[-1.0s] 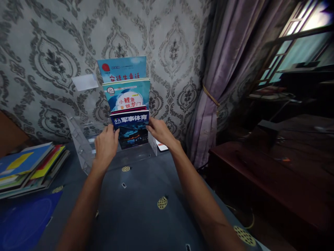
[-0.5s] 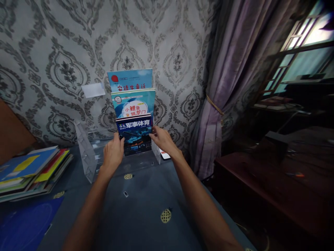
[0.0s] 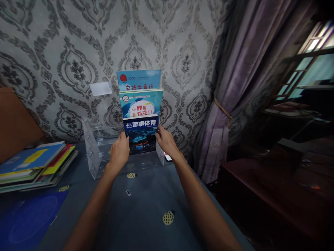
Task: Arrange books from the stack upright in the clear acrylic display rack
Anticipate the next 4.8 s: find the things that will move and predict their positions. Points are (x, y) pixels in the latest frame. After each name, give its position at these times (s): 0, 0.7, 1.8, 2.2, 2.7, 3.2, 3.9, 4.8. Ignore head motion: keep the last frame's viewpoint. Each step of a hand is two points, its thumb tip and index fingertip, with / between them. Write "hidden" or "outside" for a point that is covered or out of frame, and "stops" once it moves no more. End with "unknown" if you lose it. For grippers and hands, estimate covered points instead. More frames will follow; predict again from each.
right hand: (157, 133)/(154, 130) (159, 133)/(155, 130) (163, 130)/(159, 127) (162, 127)/(158, 126) (162, 131)/(158, 127) (160, 130)/(159, 131) (157, 131)/(154, 128) (154, 132)/(152, 129)

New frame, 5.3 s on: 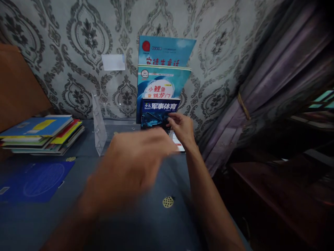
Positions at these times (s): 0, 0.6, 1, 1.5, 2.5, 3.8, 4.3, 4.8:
thin royal blue notice booklet: (35, 181) (35, 181) (35, 181) (35, 181) (35, 181) hidden hidden (103, 183)
right hand: (168, 119)/(165, 116) (171, 120)/(168, 117) (171, 120)/(168, 118) (168, 121)/(165, 120) (153, 133)/(152, 131) (117, 194)/(116, 194) (117, 193)/(118, 192) (111, 200)/(108, 196)

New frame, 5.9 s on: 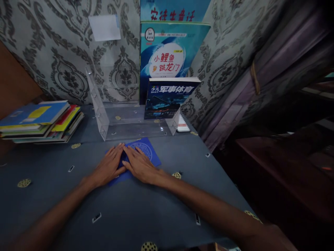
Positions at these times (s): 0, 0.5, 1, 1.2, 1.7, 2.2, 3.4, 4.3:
thin royal blue notice booklet: (133, 160) (130, 161) (128, 160) (126, 160) (127, 159) (128, 161) (137, 153) (143, 179)
left hand: (128, 166)/(126, 147) (130, 166)/(126, 145) (120, 151)/(120, 139) (114, 144)/(116, 136) (111, 142)/(116, 136) (121, 153)/(122, 144) (127, 138)/(122, 141) (129, 157)/(132, 151)
right hand: (122, 162)/(121, 148) (138, 154)/(140, 143) (140, 170)/(142, 152) (127, 167)/(130, 151) (101, 188)/(98, 170) (142, 182)/(138, 163) (172, 153)/(164, 147) (159, 166)/(156, 159)

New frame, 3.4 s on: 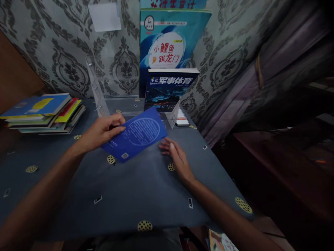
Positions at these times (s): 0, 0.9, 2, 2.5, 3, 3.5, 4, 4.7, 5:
thin royal blue notice booklet: (134, 135) (141, 165) (134, 165) (137, 166) (142, 147) (151, 124) (171, 81) (171, 88) (169, 90)
left hand: (126, 128)/(122, 130) (129, 148)/(132, 143) (133, 146)/(130, 149) (133, 147)/(129, 148) (131, 133)/(127, 138) (131, 121)/(130, 125) (144, 83)/(145, 87) (149, 90)/(149, 92) (149, 92)/(148, 95)
right hand: (170, 143)/(163, 139) (158, 156)/(155, 150) (145, 162)/(148, 147) (112, 221)/(105, 205) (156, 154)/(158, 163) (165, 126)/(166, 133) (198, 72)/(193, 81) (195, 78)/(189, 80) (193, 79)/(188, 82)

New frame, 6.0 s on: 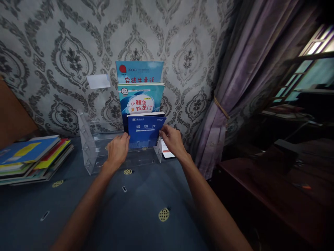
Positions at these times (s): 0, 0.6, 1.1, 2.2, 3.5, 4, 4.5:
left hand: (128, 137)/(128, 140) (129, 139)/(129, 141) (129, 138)/(127, 136) (129, 132)/(128, 135) (128, 132)/(127, 134) (128, 133)/(127, 134) (121, 137)/(122, 138)
right hand: (160, 131)/(159, 133) (160, 131)/(159, 132) (159, 130)/(157, 127) (158, 128)/(156, 129) (160, 126)/(158, 125) (162, 125)/(160, 123) unknown

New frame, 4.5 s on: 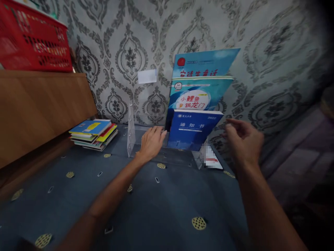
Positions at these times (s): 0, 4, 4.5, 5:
light blue book with yellow patch: (91, 126) hidden (148, 200) (150, 203)

